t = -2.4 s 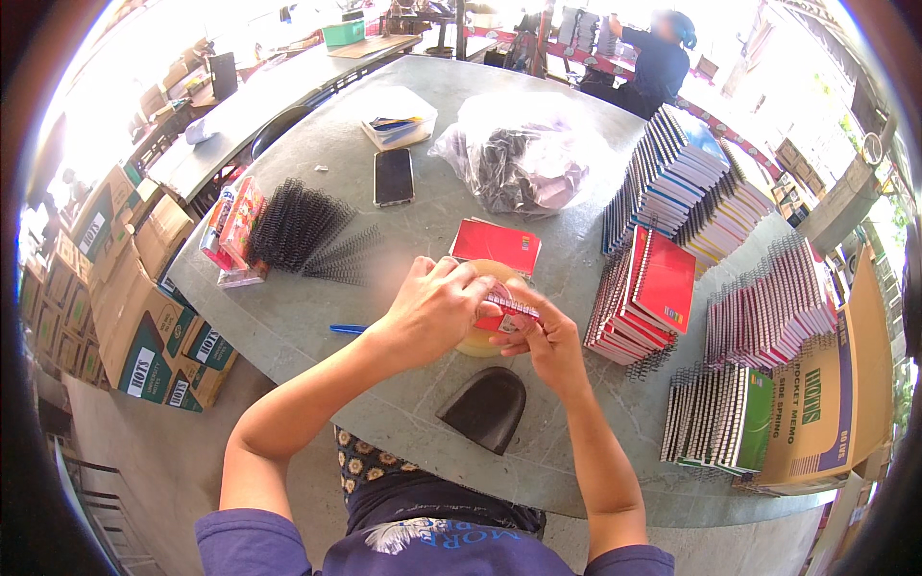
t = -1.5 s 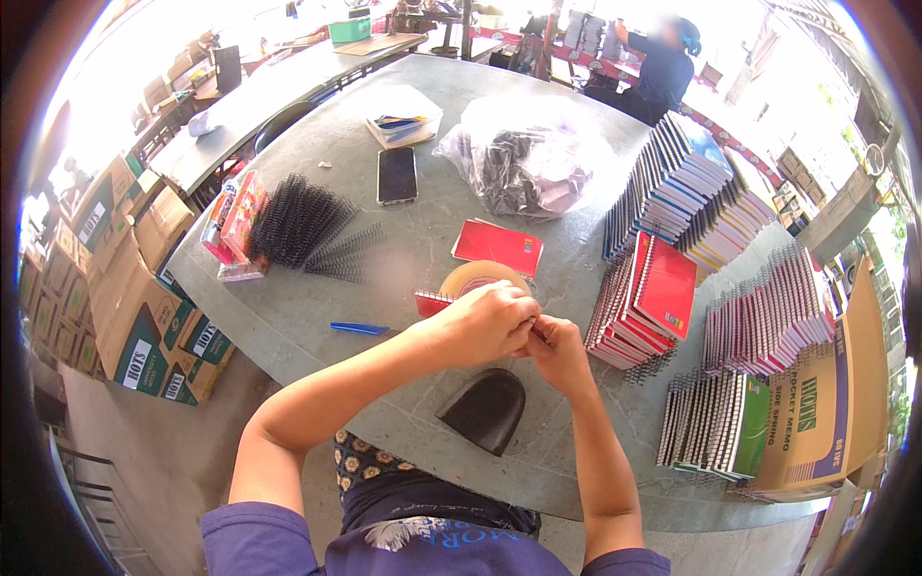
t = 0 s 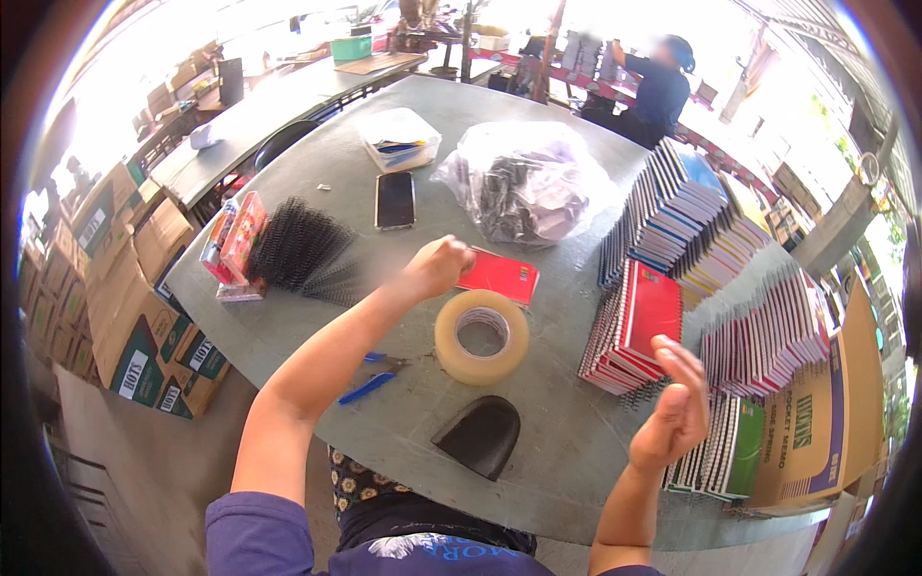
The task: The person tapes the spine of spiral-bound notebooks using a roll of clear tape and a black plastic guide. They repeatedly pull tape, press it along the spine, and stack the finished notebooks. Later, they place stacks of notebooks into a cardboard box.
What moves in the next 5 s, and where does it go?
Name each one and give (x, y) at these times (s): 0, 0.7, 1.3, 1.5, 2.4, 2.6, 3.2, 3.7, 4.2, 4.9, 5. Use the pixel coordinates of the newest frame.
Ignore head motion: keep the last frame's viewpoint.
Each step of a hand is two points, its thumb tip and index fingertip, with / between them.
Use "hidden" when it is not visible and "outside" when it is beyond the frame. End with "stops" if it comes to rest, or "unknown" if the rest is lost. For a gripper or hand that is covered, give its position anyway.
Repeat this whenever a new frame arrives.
red spiral notebook: (498, 274) (494, 262) (492, 324) (494, 330) (482, 342) (490, 334) (480, 343) stops
black spiral binding coil: hidden hidden hidden hidden (367, 316) (361, 301) (406, 330) (413, 332) (414, 329) (404, 321) (396, 329)
left hand: (468, 275)/(474, 269) (450, 262)/(454, 252) (479, 336)/(477, 314) (476, 345)/(476, 320) (376, 325)/(375, 312) (371, 312)/(369, 303) (413, 335)/(413, 325) (422, 338)/(416, 314) (424, 338)/(414, 325) (461, 429)/(443, 397) (471, 437)/(464, 396)
right hand: (671, 383)/(660, 349) (542, 317)/(554, 301) (502, 335)/(511, 315) (496, 340)/(506, 322) (465, 337)/(463, 328) (467, 331)/(465, 319) (452, 333)/(447, 319) (448, 339)/(447, 327) (446, 341)/(452, 329) (442, 334)/(453, 320) (441, 335)/(453, 322)

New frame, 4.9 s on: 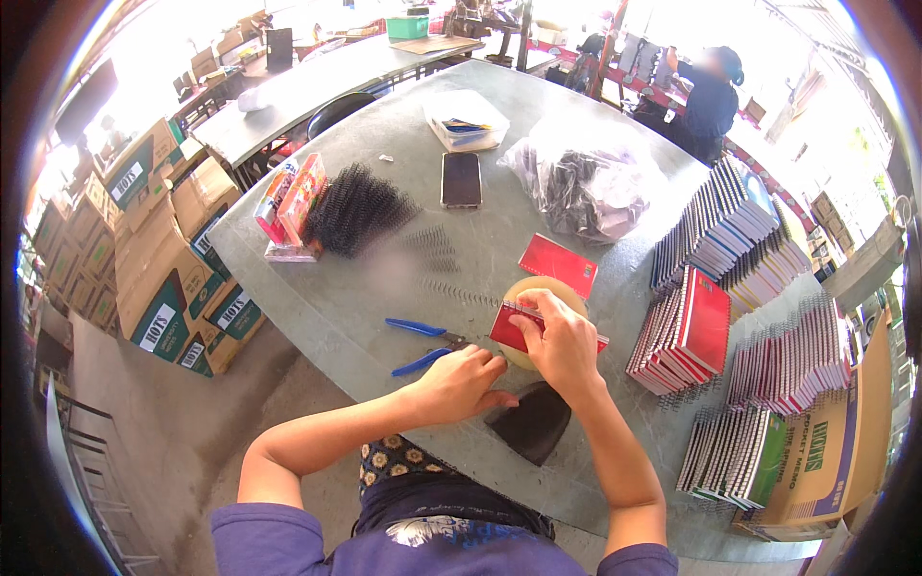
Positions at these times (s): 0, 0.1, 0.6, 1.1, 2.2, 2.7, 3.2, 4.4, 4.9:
red spiral notebook: (540, 331) (538, 335) (543, 328) (545, 331) (577, 334) (583, 341) (565, 339) (536, 331) (551, 331)
black plastic guide: (532, 422) (534, 421) (501, 374) (515, 358) (554, 336) (562, 310) (521, 406) stops
black spiral binding coil: (475, 298) (466, 305) (492, 297) (521, 316) hidden hidden (578, 332) (507, 307) (606, 308)
left hand: (512, 411)/(497, 378) (518, 421)/(516, 380) (488, 363)/(499, 324) (499, 335)/(518, 316) (540, 318)/(558, 298) (559, 304)/(577, 282) (550, 337)/(555, 316) (583, 358)/(582, 343) (582, 359)/(595, 339)
right hand: (513, 315)/(523, 302) (511, 315)/(523, 304) (537, 328)/(546, 309) (550, 335)/(549, 323) (571, 345)/(569, 323) (568, 346)/(564, 324) (567, 339)/(564, 323) (572, 354)/(565, 346) (580, 352)/(577, 336)

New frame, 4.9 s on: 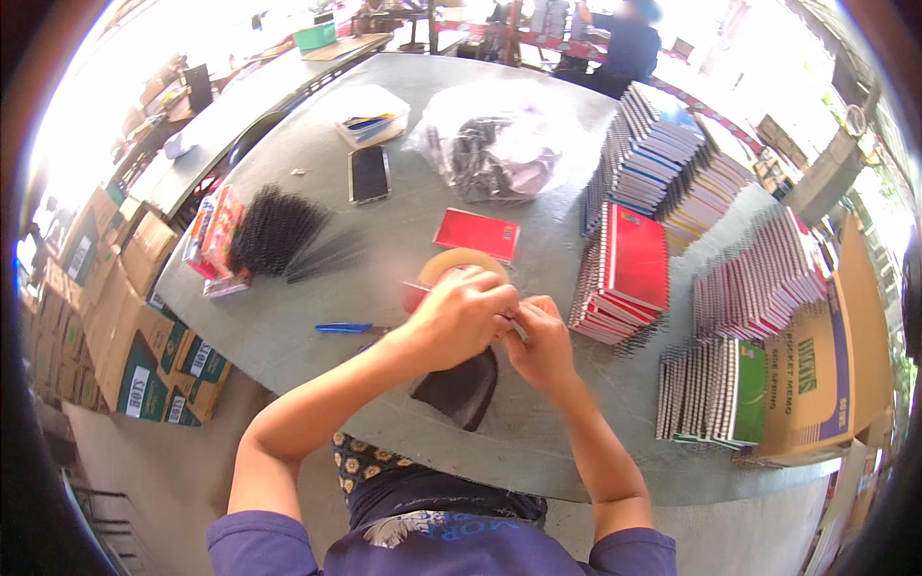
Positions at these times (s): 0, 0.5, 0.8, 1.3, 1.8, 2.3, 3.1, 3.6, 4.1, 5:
red spiral notebook: (461, 304) (647, 251) stops
red spiral notebook: (477, 233) (477, 233) (481, 236) (494, 230) (490, 223) (461, 303) (476, 289) (480, 296) (465, 299) (463, 311)
black spiral binding coil: (515, 268) (621, 244) stops
left hand: (505, 326)/(513, 302) (431, 239)/(435, 234) (441, 247)/(449, 238) (460, 237)/(464, 229) (458, 237)/(458, 233) (442, 286)/(445, 264) (457, 303)/(447, 268) (463, 311)/(460, 289) (386, 284)/(384, 265) (398, 325)/(412, 282)
right hand: (507, 318)/(499, 303) (626, 291)/(639, 268) (627, 323)/(641, 306) (573, 369)/(582, 350) (534, 377)/(537, 358) (488, 288)/(499, 267) (478, 299)/(503, 253) (472, 306)/(495, 278) (452, 294)/(449, 285) (437, 288)/(432, 279)

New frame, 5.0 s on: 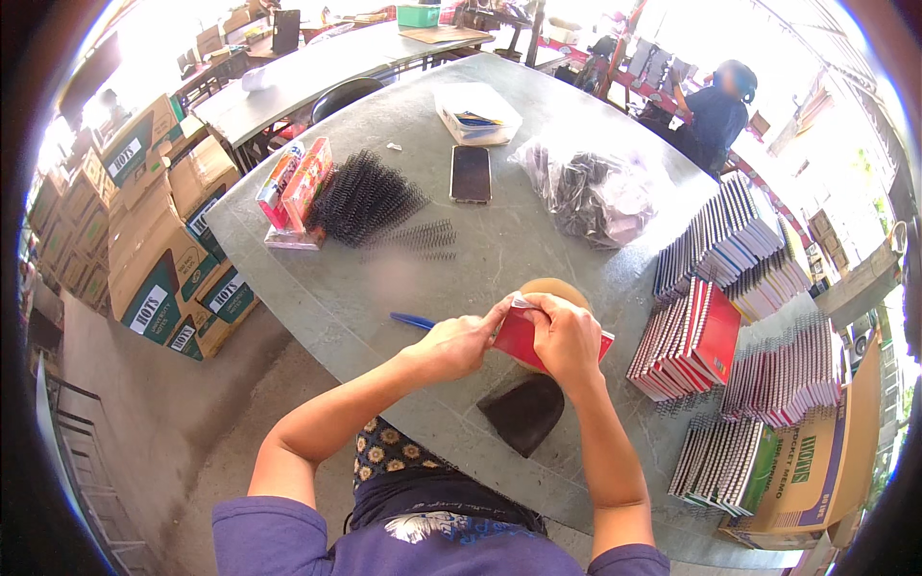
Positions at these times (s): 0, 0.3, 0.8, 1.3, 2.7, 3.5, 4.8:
red spiral notebook: (545, 337) (554, 322) (551, 326) (550, 329) (549, 325) (546, 333) (564, 326)
black plastic guide: (523, 412) (523, 412) (523, 412) (523, 412) (523, 412) (523, 412) (523, 330)
blue-handled cutting pliers: (418, 323) (418, 323) (418, 323) (418, 323) (418, 323) (493, 316) hidden
black spiral binding coil: (493, 328) (499, 319) (503, 311) (510, 302) (504, 296) (476, 280) (543, 297)
left hand: (477, 333)/(503, 295) (501, 323)/(499, 313) (511, 302)/(505, 302) (507, 308)/(513, 293) (509, 308)/(509, 289) (480, 339)/(477, 303) (516, 324)/(535, 306)
right hand: (534, 311)/(531, 301) (549, 307)/(542, 296) (535, 306)/(534, 298) (538, 308)/(532, 301) (529, 308)/(533, 296) (528, 307)/(533, 295) (566, 338)/(570, 317)

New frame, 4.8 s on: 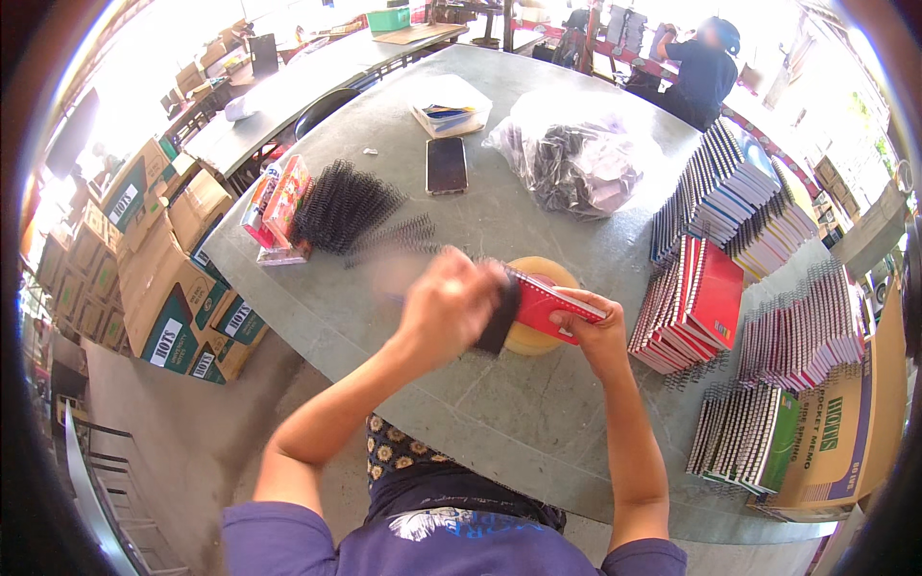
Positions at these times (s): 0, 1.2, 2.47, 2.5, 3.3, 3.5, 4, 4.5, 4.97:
red spiral notebook: (547, 305) (547, 321) (549, 321) (550, 321) (570, 304) (590, 287) (700, 283) (706, 298) (708, 299)
black plastic guide: (496, 314) (532, 314) (532, 374) stops
black spiral binding coil: (521, 278) (557, 313) (563, 318) (563, 319) (585, 285) (609, 252) (688, 261) (675, 281) (681, 283)
left hand: (491, 309)/(505, 288) (525, 310)/(539, 293) (558, 323)/(559, 301) (559, 325)/(560, 304) (566, 276)/(574, 250) (564, 256)/(572, 237) (706, 345)/(727, 309) (682, 205)/(695, 244) (672, 245)/(683, 277)
right hand: (551, 317)/(553, 295) (545, 331)/(537, 303) (560, 332)/(556, 320) (560, 331)/(556, 320) (597, 325)/(596, 312) (661, 323)/(674, 301) (758, 340)/(741, 312) (756, 287)/(719, 265) (729, 323)/(696, 303)

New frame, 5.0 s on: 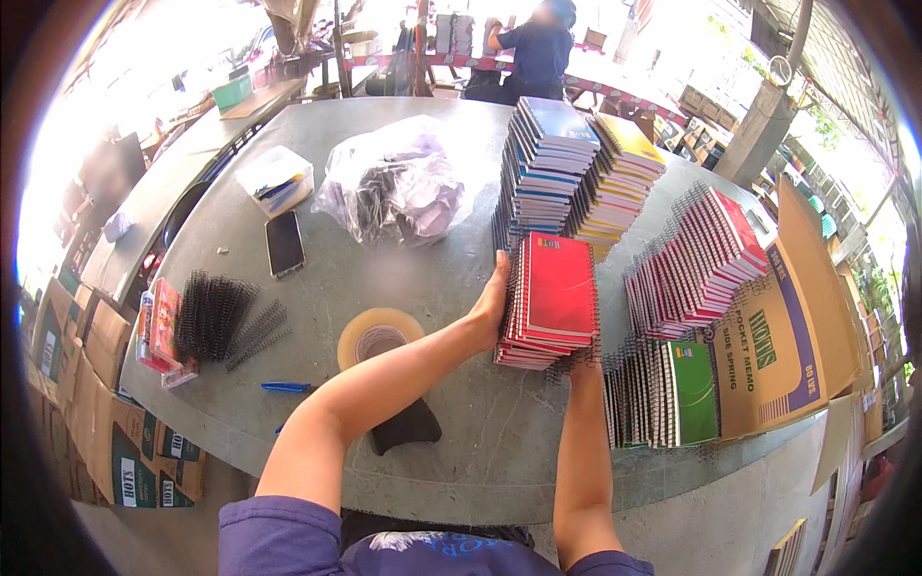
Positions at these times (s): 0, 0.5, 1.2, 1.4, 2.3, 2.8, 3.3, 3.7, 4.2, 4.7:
red spiral notebook: (559, 285) (576, 288) (585, 282) (586, 270) stops
stack of red notebooks: (545, 312) (561, 315) (570, 309) (563, 300) stops
black plastic guide: (405, 425) (405, 425) (405, 425) (405, 425) (446, 465) (457, 445) stops
black spiral binding coil: (526, 281) (545, 286) (557, 281) (559, 269) (559, 269) (559, 269) hidden hidden hidden hidden
open cardboard box: (782, 328) (782, 328) (782, 328) (782, 328) (782, 328) (782, 328) (782, 328) (782, 328) (782, 328) (808, 341)
left hand: (501, 250)/(533, 270) (527, 256)/(562, 276) (534, 262)/(538, 272) (520, 303)/(519, 300) (462, 437)/(463, 413) (486, 452)/(492, 440) (530, 454)/(525, 436) (522, 456)/(518, 437) (527, 460)/(524, 440) (421, 431)/(414, 424)

